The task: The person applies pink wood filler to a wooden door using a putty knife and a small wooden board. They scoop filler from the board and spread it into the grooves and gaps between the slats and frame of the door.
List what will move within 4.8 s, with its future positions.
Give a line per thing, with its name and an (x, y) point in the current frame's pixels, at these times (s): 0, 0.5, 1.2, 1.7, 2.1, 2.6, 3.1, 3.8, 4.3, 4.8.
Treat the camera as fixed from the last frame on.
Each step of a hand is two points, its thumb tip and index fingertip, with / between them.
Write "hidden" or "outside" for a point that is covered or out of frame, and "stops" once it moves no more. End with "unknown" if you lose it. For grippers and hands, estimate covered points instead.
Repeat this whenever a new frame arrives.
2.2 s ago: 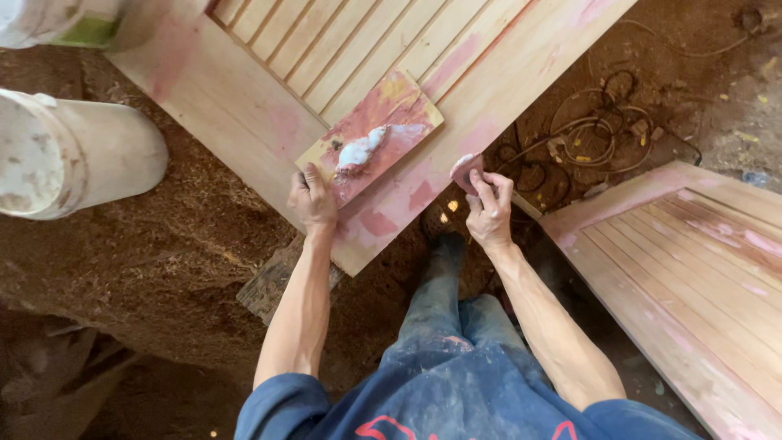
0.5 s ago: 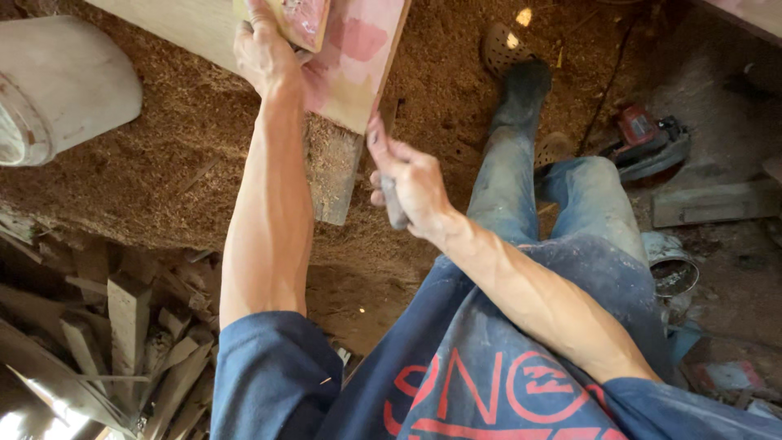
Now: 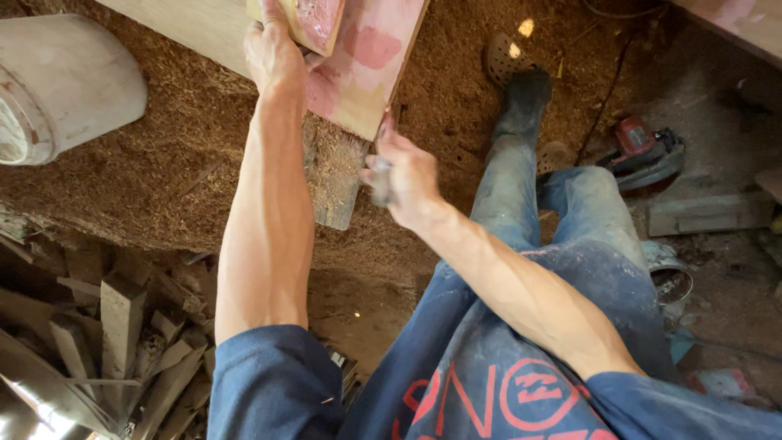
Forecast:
small wooden filler board: (308, 15) outside outside outside outside outside outside outside outside outside
putty knife: (384, 161) (386, 181) (402, 124) (404, 189) (368, 182) (386, 160) (386, 141) (396, 157) outside outside
right hand: (380, 143)/(373, 133) (379, 134)/(368, 128) (391, 138)/(393, 103) (392, 188)/(393, 155) (354, 162)/(357, 128) (380, 176)/(376, 146) (372, 135)/(383, 104) (395, 173)/(381, 141) outside outside

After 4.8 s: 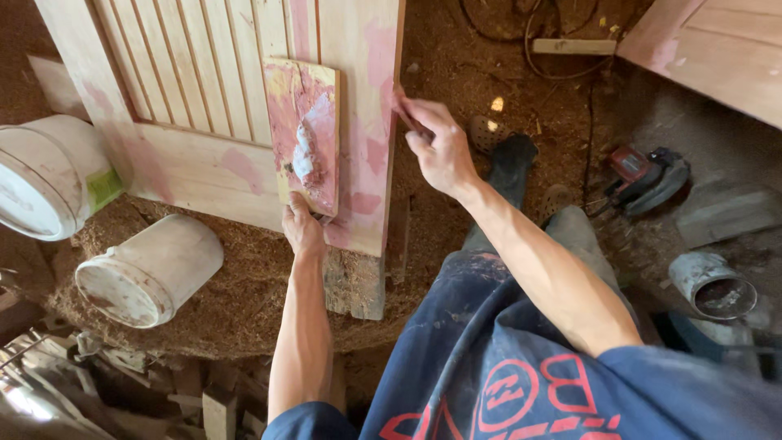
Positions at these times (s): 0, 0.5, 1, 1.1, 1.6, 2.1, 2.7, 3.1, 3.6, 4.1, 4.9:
small wooden filler board: (303, 137) (300, 138) (300, 137) (302, 139) (308, 136) (311, 133) (317, 130) (325, 130) (321, 129) (298, 137) (306, 132)
putty knife: (413, 122) (412, 196) (390, 131) (418, 131) (408, 183) (411, 128) (401, 78) (396, 198) (447, 151) (409, 96) (407, 159)
right hand: (408, 134)/(400, 99) (414, 210)/(393, 187) (375, 130)/(376, 100) (414, 145)/(413, 101) (407, 199)/(395, 169) (411, 147)/(403, 123) (399, 73)/(394, 51) (393, 200)/(390, 184) (439, 138)/(433, 115) (406, 109)/(402, 82) (403, 179)/(397, 156)

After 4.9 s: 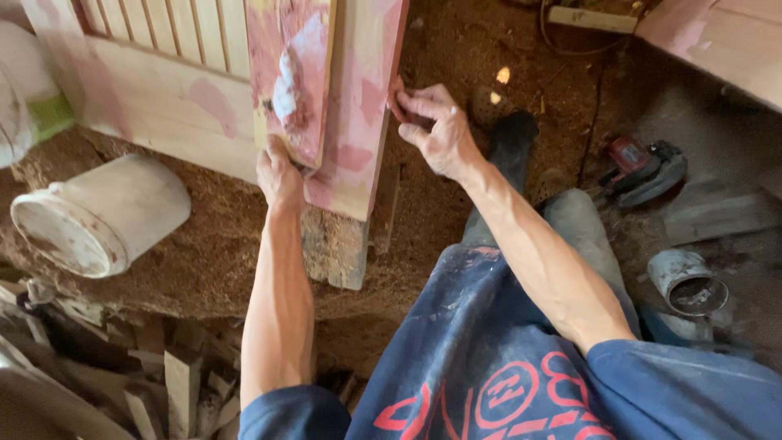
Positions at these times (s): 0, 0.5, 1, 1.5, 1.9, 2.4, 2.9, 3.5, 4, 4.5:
small wooden filler board: (291, 71) (286, 83) (289, 93) (292, 111) (298, 77) (294, 77) outside outside outside outside
putty knife: (404, 111) (403, 229) (351, 237) (387, 209) (403, 241) outside outside outside outside outside
left hand: (270, 136)/(281, 134) (264, 135)/(281, 136) (268, 134)/(285, 132) (266, 132)/(287, 137) (273, 142)/(292, 151) (274, 149)/(282, 135) outside outside outside outside
right hand: (398, 134)/(393, 107) (395, 227)/(387, 203) (350, 214)/(350, 204) (381, 217)/(377, 207) (398, 243)/(384, 220) outside outside outside outside outside

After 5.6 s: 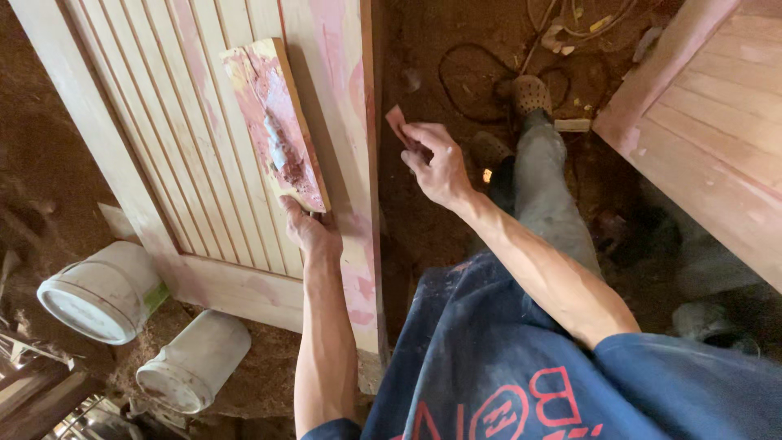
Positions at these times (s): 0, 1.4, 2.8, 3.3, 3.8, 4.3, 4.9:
small wooden filler board: (277, 126) (279, 129) (286, 148) (280, 134) (280, 90) (273, 80) (274, 66)
putty knife: (406, 134) (385, 128) (381, 8) (411, 36) outside outside outside
left hand: (279, 200)/(297, 187) (280, 198)/(300, 188) (284, 204)/(300, 191) (280, 195)/(296, 177) (280, 151)/(295, 141) stops
right hand: (408, 156)/(403, 128) (390, 150)/(380, 119) (378, 29)/outside (402, 27)/outside outside (389, 17)/outside outside

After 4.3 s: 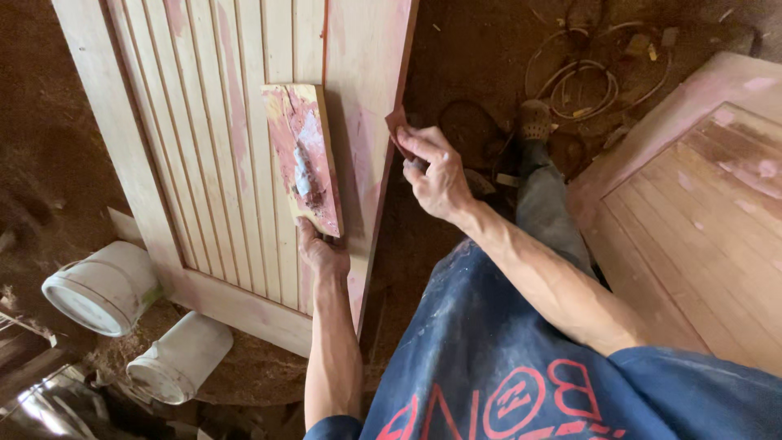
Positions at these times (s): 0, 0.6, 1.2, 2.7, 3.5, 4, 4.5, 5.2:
small wooden filler board: (303, 159) (306, 148) (305, 153) (307, 170) stops
putty knife: (406, 141) (421, 89) (431, 203) (428, 82) outside (425, 66) (456, 114) outside
right hand: (410, 163)/(401, 133) (434, 109)/(416, 82) (431, 196)/(423, 183) (422, 90)/(414, 49) outside (425, 94)/(418, 53) (453, 99)/(442, 97) outside

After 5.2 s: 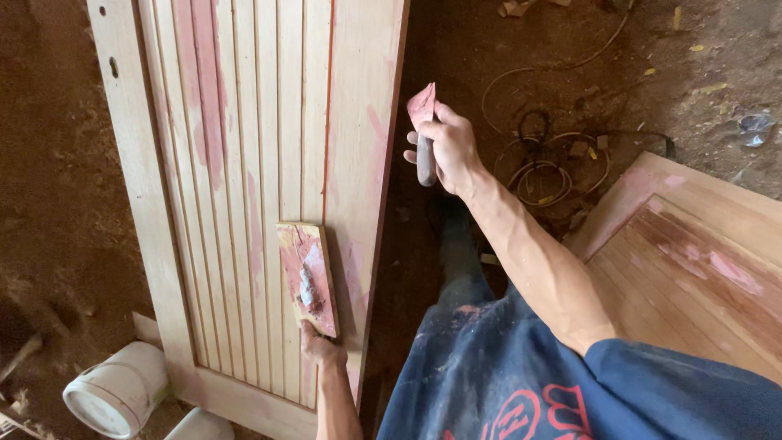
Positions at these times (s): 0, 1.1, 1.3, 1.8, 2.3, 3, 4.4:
small wooden filler board: (308, 279) (317, 112) (315, 112) (318, 115) (318, 117) (324, 121) (342, 4)
putty knife: (424, 134) (412, 113) (411, 160) (381, 63) (409, 95) (414, 129) outside
left hand: (301, 320)/(310, 306) (288, 167)/(304, 158) (286, 169)/(303, 158) (289, 167)/(301, 159) (288, 168)/(302, 159) (294, 171)/(304, 164) (311, 77)/(319, 67)
right hand: (422, 123)/(416, 100) (406, 126)/(402, 91) (407, 166)/(399, 135) (376, 45)/(380, 46) (408, 115)/(404, 82) (419, 144)/(403, 117) outside

